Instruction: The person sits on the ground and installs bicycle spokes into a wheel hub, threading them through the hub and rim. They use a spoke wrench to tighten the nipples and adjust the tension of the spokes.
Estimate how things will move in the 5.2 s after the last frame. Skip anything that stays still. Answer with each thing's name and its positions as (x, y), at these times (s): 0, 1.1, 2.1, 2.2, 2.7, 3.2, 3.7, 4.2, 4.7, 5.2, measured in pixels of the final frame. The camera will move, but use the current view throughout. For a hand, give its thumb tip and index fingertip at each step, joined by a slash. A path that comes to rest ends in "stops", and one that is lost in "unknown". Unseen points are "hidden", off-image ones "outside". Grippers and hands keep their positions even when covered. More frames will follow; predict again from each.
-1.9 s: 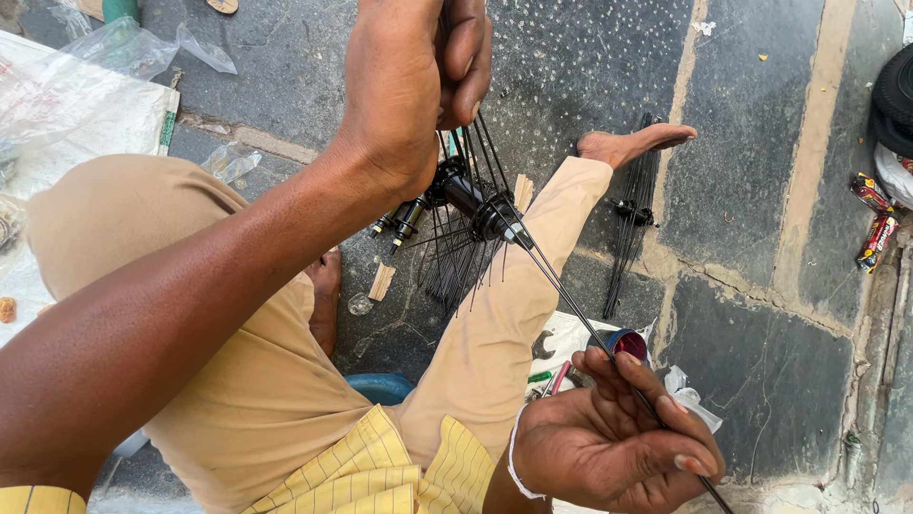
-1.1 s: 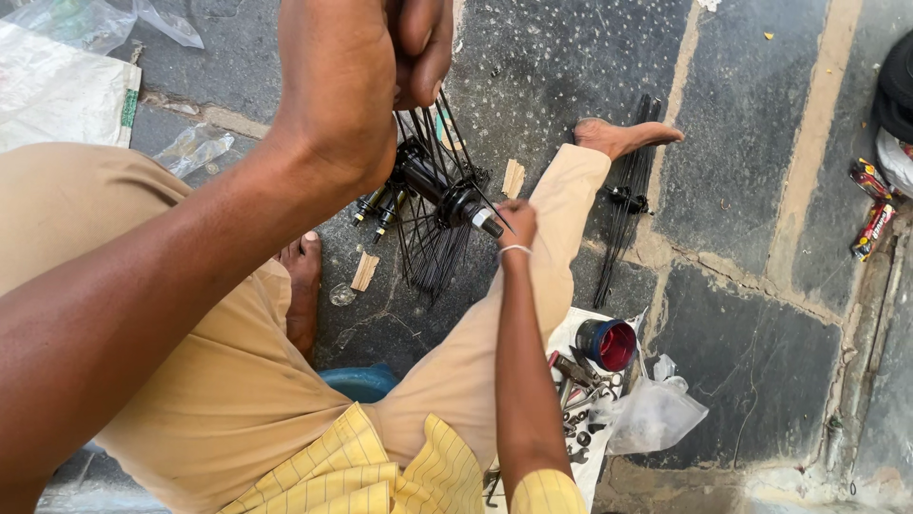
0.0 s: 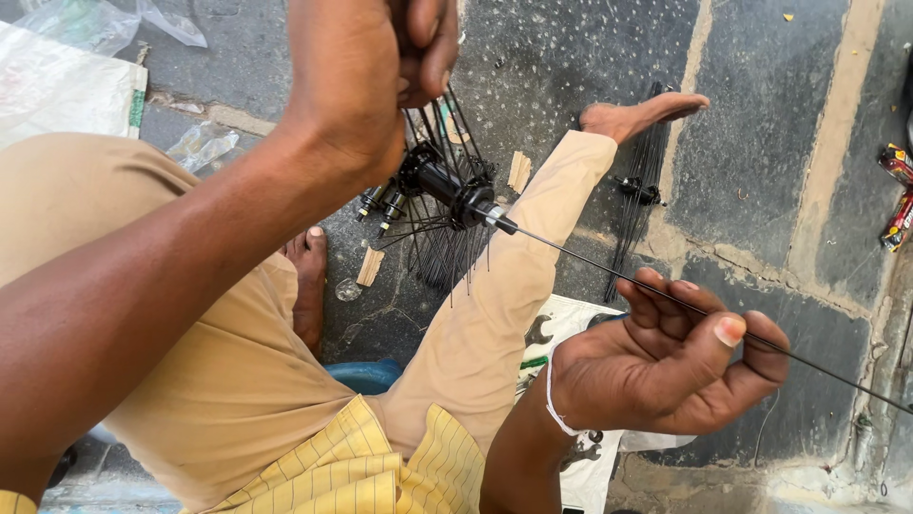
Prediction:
black wheel hub with spokes: (442, 186) (417, 116) (416, 194) (424, 203) (459, 227) (444, 235) (450, 204) (454, 190) (462, 185) (462, 184)
small bunch of black spokes: hidden hidden (597, 245) (625, 292) (542, 375) (603, 421) (911, 242) (802, 317) (746, 289) (735, 272)
left hand: outside/(407, 39) outside/(377, 36) outside/(399, 52) outside/(401, 52) outside/(383, 92) outside/(349, 67) outside outside/(289, 5) stops
right hand: (746, 319)/(745, 311) (472, 206)/(480, 211) (584, 236)/(584, 225) (638, 311)/(621, 285) (595, 451)/(586, 420) (575, 391)/(593, 365) (856, 241)/(833, 223) outside/(899, 323) (817, 314)/(855, 298) (774, 269)/(811, 272)

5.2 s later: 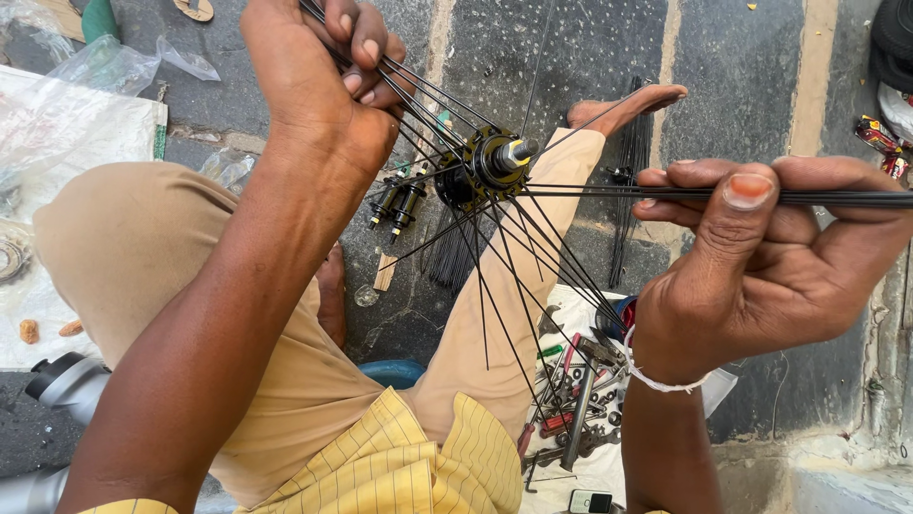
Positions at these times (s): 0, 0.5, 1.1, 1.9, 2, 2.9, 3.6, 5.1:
black wheel hub with spokes: (481, 167) (476, 162) (480, 150) (483, 147) (483, 146) (487, 144) (483, 130) (483, 136)
small bunch of black spokes: (720, 196) (646, 182) (783, 226) (758, 241) (755, 229) (698, 145) (705, 227) (602, 165)
right hand: (749, 186)/(778, 187) (626, 188)/(628, 182) (861, 243)/(860, 237) (851, 264)/(861, 257) (842, 236)/(853, 230) (659, 138)/(668, 137) (818, 252)/(759, 207) (574, 164)/(577, 162)

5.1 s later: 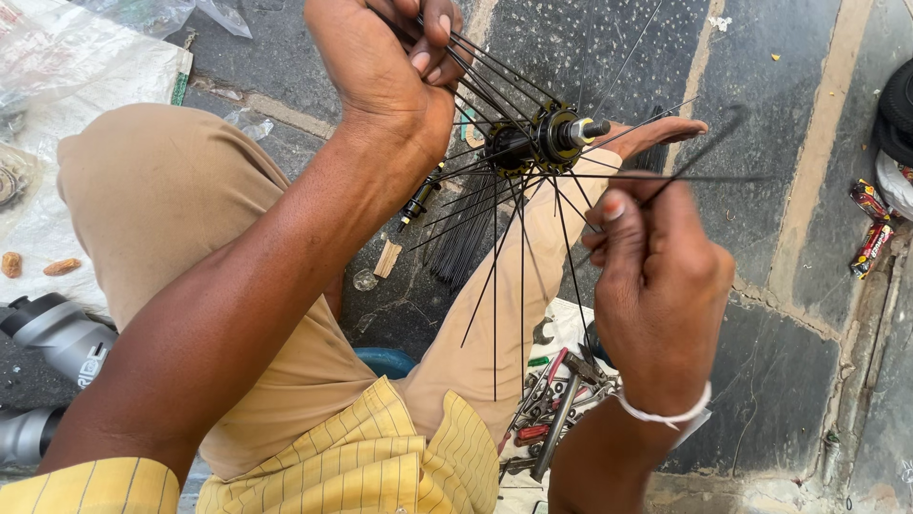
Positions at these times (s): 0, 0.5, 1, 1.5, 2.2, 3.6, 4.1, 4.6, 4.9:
black wheel hub with spokes: (532, 143) (531, 146) (526, 142) (521, 137) (495, 86) (494, 156) stops
small bunch of black spokes: (656, 193) (724, 269) (705, 237) hidden hidden hidden hidden hidden hidden
small bunch of black spokes: hidden hidden hidden hidden hidden (681, 291) (647, 281) (657, 286) (611, 227)
left hand: outside/(400, 16) outside/(406, 21) outside/(415, 24) outside/(411, 13) outside/(402, 21) (430, 3)/(462, 44) (415, 12)/(448, 36) (413, 10)/(443, 42) (410, 1)/(443, 38)
right hand: (629, 188)/(629, 186) (788, 297)/(780, 249) (717, 212)/(712, 192) (705, 171)/(717, 155) (501, 217)/(504, 215) (702, 274)/(718, 291) (667, 269)/(687, 284) (665, 263)/(680, 274) (599, 200)/(593, 187)

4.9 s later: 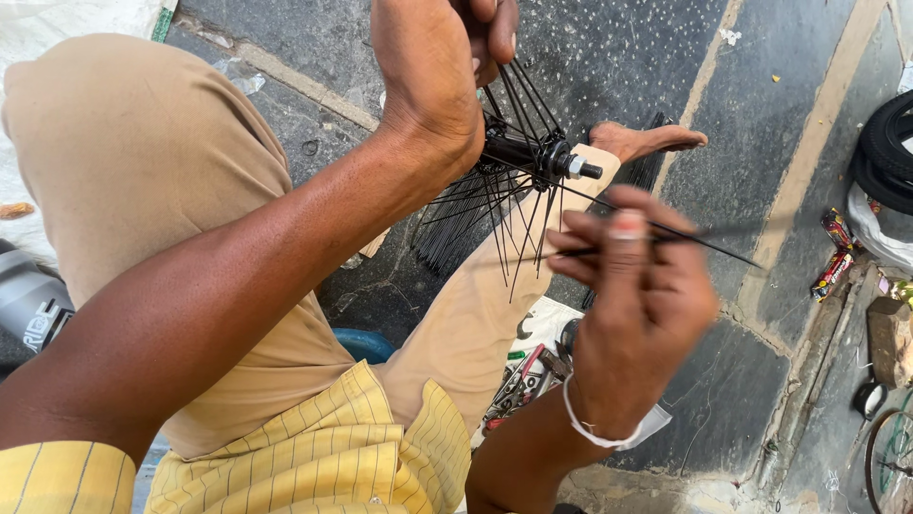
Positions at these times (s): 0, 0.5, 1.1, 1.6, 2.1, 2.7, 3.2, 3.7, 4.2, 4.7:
black wheel hub with spokes: (514, 151) (511, 160) (515, 171) (517, 178) (521, 175) (517, 176) (518, 177) (523, 190) (543, 223) (531, 164)
small bunch of black spokes: (635, 241) (781, 403) (727, 352) (695, 342) (675, 335) (678, 316) (635, 254) hidden hidden hidden
left hand: outside/(480, 14) outside/(508, 35) outside/(518, 52) outside/(520, 57) outside/(518, 56) outside/(518, 56) outside/(515, 53) outside/(525, 54) outside/(586, 22) outside/(532, 18)
right hand: (629, 212)/(619, 196) (844, 439)/(786, 372) (827, 432)/(750, 362) (765, 390)/(708, 331) (728, 360)/(682, 309) (724, 329)/(680, 282) (615, 223)/(617, 212) (498, 220)/(567, 161) (537, 258)/(591, 188) (474, 208)/(487, 206)

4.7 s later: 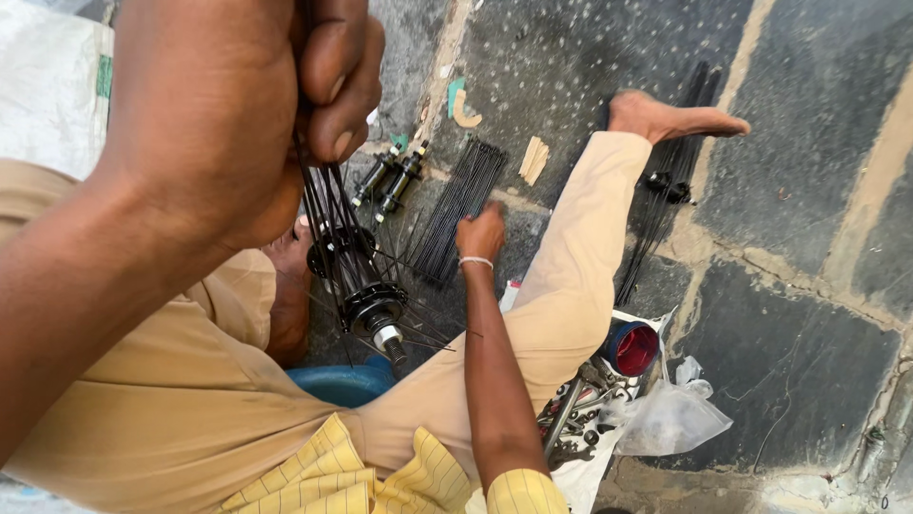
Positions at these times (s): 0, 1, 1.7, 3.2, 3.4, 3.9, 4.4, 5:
black wheel hub with spokes: (358, 278) (373, 280) (348, 311) (285, 338) (287, 339) (275, 351) (257, 500) (158, 438)
single black spoke: hidden hidden (498, 412) (463, 374) (396, 435) hidden hidden hidden
left hand: outside/(307, 73) outside/(348, 123) outside/(363, 146) outside/(375, 152) outside/(371, 154) outside/(360, 183) (566, 454)/(415, 364) (481, 475)/(388, 268)
right hand: (470, 215)/(486, 210) (488, 221)/(500, 211) (556, 510)/(564, 454) (657, 75)/(771, 109) (418, 425)/(496, 398) (489, 326)/(505, 293) (467, 279)/(457, 260) (553, 388)/(588, 345)

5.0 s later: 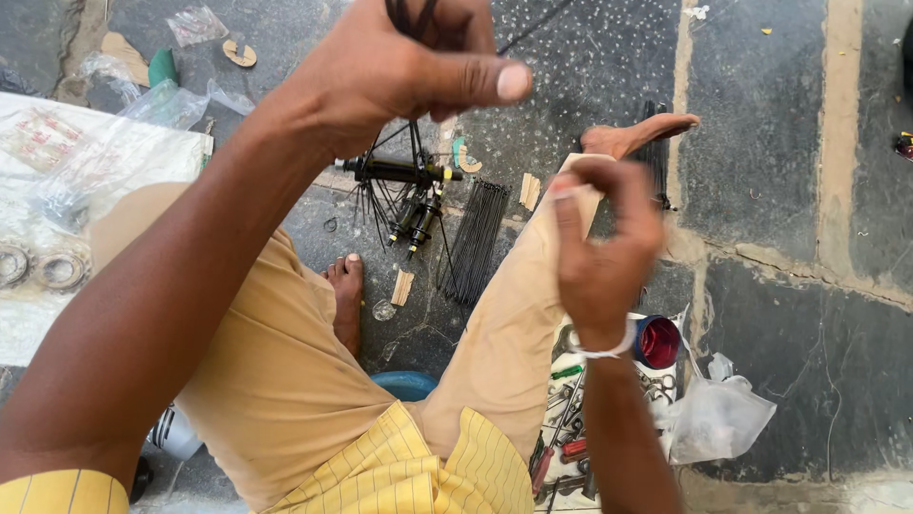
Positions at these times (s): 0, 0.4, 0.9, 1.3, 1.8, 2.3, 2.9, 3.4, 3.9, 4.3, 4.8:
black wheel hub with spokes: (395, 171) (385, 157) (379, 160) (415, 189) (422, 180) (422, 188) (425, 186) (410, 174) (401, 158) (374, 146) (409, 169)
left hand: (527, 85)/(477, 97) (489, 32)/(463, 62) (504, 58)/(491, 79) (542, 193)/(493, 141) (488, 150)/(434, 118) (460, 122)/(437, 103) (505, 151)/(460, 115) (529, 70)/(511, 67) (470, 3)/(474, 59) (512, 6)/(523, 26) (498, 16)/(487, 61)
right hand: (560, 181)/(575, 164) (410, 192)/(423, 197) (428, 226)/(441, 213) (794, 149)/(749, 108) (471, 204)/(460, 189) (472, 189)/(458, 186) (529, 158)/(527, 113) (678, 137)/(679, 99) (400, 215)/(413, 217) (482, 206)/(458, 206) (466, 199)/(477, 196)

